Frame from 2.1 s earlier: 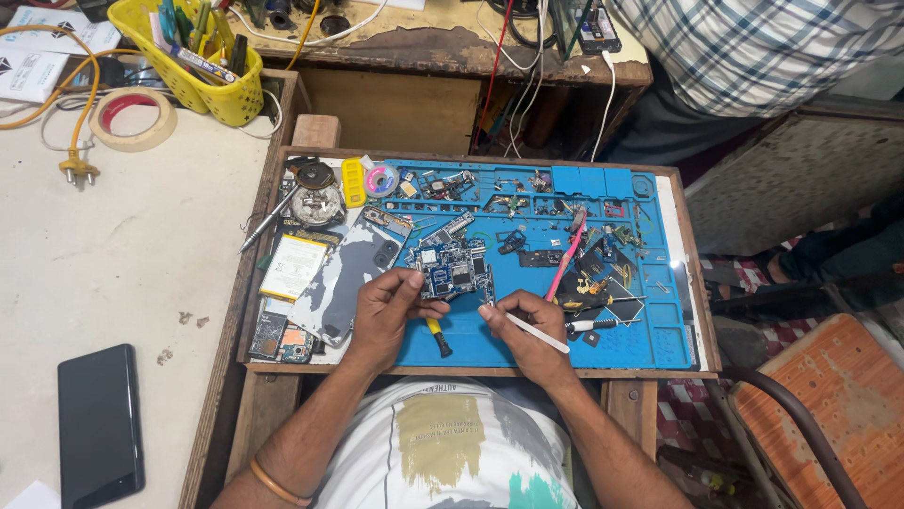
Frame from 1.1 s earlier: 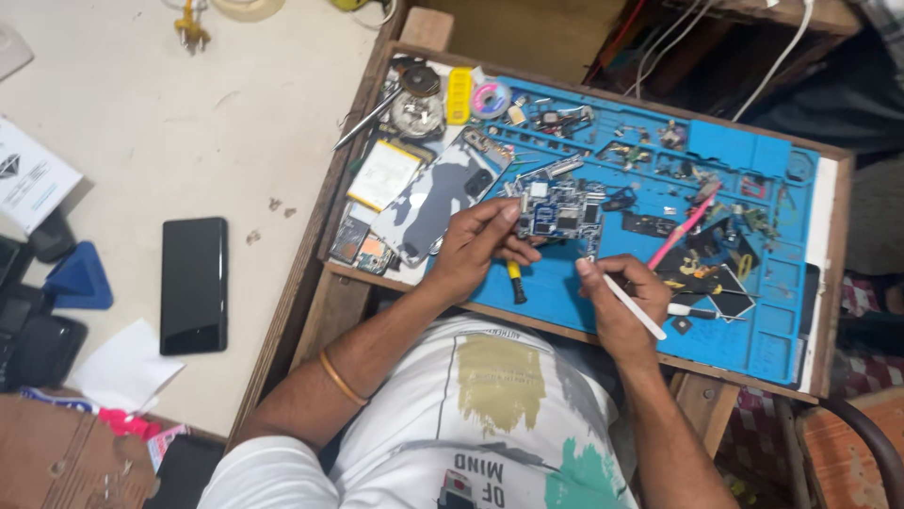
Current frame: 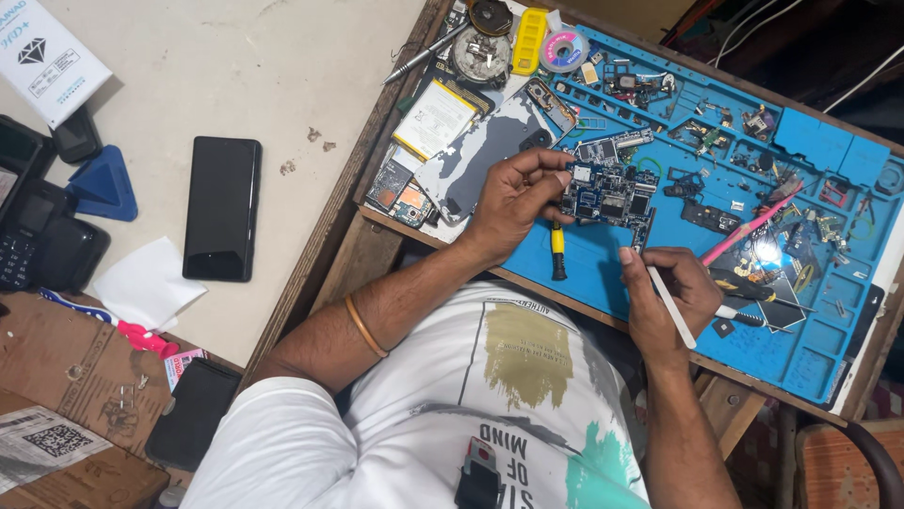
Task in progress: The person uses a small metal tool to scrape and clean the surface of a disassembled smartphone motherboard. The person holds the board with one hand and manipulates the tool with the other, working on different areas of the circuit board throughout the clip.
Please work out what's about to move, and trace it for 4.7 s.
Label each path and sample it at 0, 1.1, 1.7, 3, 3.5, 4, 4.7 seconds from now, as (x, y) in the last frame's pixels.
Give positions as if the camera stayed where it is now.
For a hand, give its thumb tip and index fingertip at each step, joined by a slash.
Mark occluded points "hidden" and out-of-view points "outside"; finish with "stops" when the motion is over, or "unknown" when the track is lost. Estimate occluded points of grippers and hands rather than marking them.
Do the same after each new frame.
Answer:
blue circuit board: (609, 195) (616, 194) (618, 194) (617, 193) (612, 195) (576, 179) (573, 166)
metal tweezers: (667, 300) (671, 298) (672, 298) (665, 297) (661, 299) (651, 288) hidden
left hand: (564, 176)/(575, 163) (564, 176)/(584, 164) (569, 182)/(585, 182) (570, 189)/(581, 179) (588, 224)/(601, 210) (566, 192)/(573, 187) (562, 186)/(566, 180)
right hand: (628, 253)/(638, 259) (635, 249)/(640, 256) (633, 249)/(638, 256) (633, 248)/(634, 252) (630, 250)/(630, 254) (635, 254)/(630, 247) outside/(592, 475)

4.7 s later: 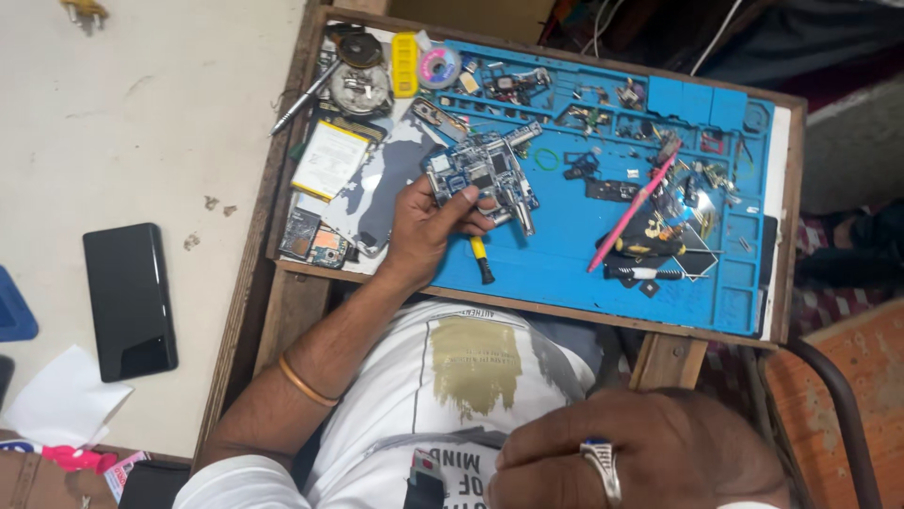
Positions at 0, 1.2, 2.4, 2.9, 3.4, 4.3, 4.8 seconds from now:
blue circuit board: (477, 173) (472, 183) (472, 185) (477, 191) (472, 185) (484, 187) (501, 197)
metal tweezers: hidden (558, 281) (569, 272) (559, 276) (558, 277) (574, 275) (578, 270)
left hand: (470, 194)/(476, 186) (462, 187)/(476, 186) (460, 192)/(473, 190) (466, 200)/(479, 193) (460, 195)/(471, 189) (466, 200)/(484, 202) (498, 225)/(487, 157)
right hand: outside/(517, 484) (531, 262)/(528, 245) (544, 258)/(542, 247) (540, 260)/(534, 249) (541, 261)/(535, 251) (553, 256)/(555, 247) (551, 253)/(550, 236)

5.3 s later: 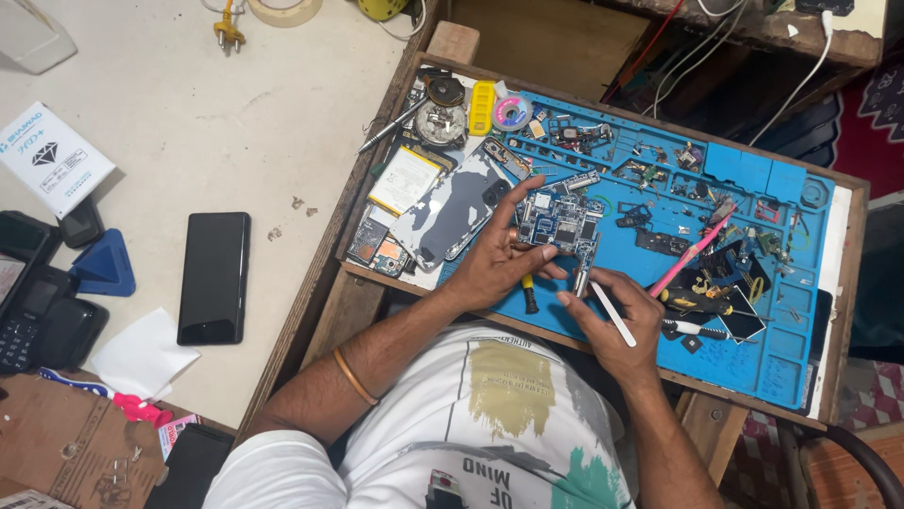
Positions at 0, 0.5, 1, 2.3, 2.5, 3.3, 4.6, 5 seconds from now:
blue circuit board: (558, 223) (568, 231) (563, 256) (558, 250) (547, 247) (543, 230) (556, 224) (562, 221)
metal tweezers: (609, 308) (625, 302) (607, 300) (613, 305) (630, 293) (615, 298) (621, 305) (625, 305)
left hand: (549, 251)/(538, 180) (544, 246)/(553, 205) (548, 300)/(574, 207) (543, 254)/(581, 226) (524, 220)/(577, 239) (505, 197)/(569, 219) (516, 203)/(557, 220) (512, 201)/(553, 215)
right hand: (566, 297)/(584, 273) (600, 277)/(604, 262) (587, 281)/(589, 261) (600, 288)/(603, 275) (618, 282)/(624, 271) (602, 283)/(597, 270) (596, 284)/(587, 285) (602, 281)/(591, 281)

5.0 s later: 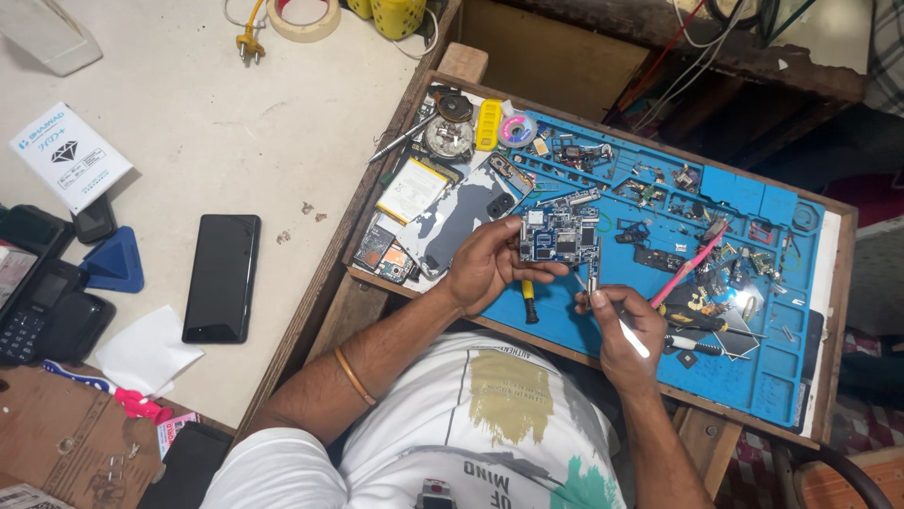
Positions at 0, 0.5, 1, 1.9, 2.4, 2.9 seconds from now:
blue circuit board: (559, 238) (569, 233) (572, 230) (573, 238) (580, 255) (577, 255)
left hand: (512, 216)/(551, 232) (526, 223)/(556, 238) (530, 227)/(547, 239) (529, 226)/(546, 233) (541, 239)/(552, 244) (543, 238)/(547, 229)

